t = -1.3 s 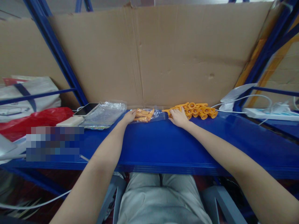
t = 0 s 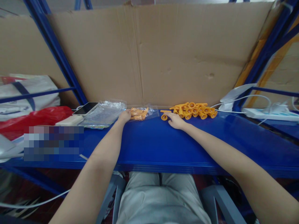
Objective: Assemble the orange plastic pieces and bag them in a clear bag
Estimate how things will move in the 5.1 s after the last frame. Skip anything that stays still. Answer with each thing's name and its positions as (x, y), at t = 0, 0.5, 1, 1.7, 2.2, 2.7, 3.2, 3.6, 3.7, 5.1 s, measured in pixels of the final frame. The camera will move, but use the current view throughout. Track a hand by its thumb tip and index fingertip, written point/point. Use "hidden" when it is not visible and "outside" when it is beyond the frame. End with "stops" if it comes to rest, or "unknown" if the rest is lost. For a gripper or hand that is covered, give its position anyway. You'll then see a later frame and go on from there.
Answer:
clear bag of orange pieces: (142, 114) (142, 114) (142, 114) (142, 114) (143, 114) (153, 117) (155, 117) stops
orange horn-shaped plastic piece: (166, 117) (162, 120) (166, 121) (167, 123) (169, 111) (167, 114) (165, 115) (163, 114) (162, 114) hidden
left hand: (129, 111)/(131, 110) (129, 111)/(131, 111) (129, 111)/(131, 110) (129, 111)/(131, 110) (131, 111)/(134, 111) (145, 114)/(148, 113) (151, 113)/(154, 114) (152, 109)/(155, 112) (151, 108)/(155, 113) unknown
right hand: (169, 120)/(162, 114) (163, 122)/(161, 119) (173, 123)/(172, 119) (176, 124)/(173, 123) (176, 115)/(176, 114) (174, 117)/(173, 116) (171, 118)/(170, 117) (169, 114)/(171, 112) (170, 114)/(171, 112) (166, 110)/(167, 118)

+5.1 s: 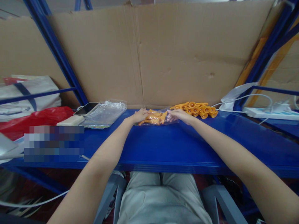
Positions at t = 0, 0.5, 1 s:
clear bag of orange pieces: (156, 118) (153, 123) (155, 129)
right hand: (166, 110)/(168, 118) (170, 112)/(172, 113) (168, 113)/(172, 118)

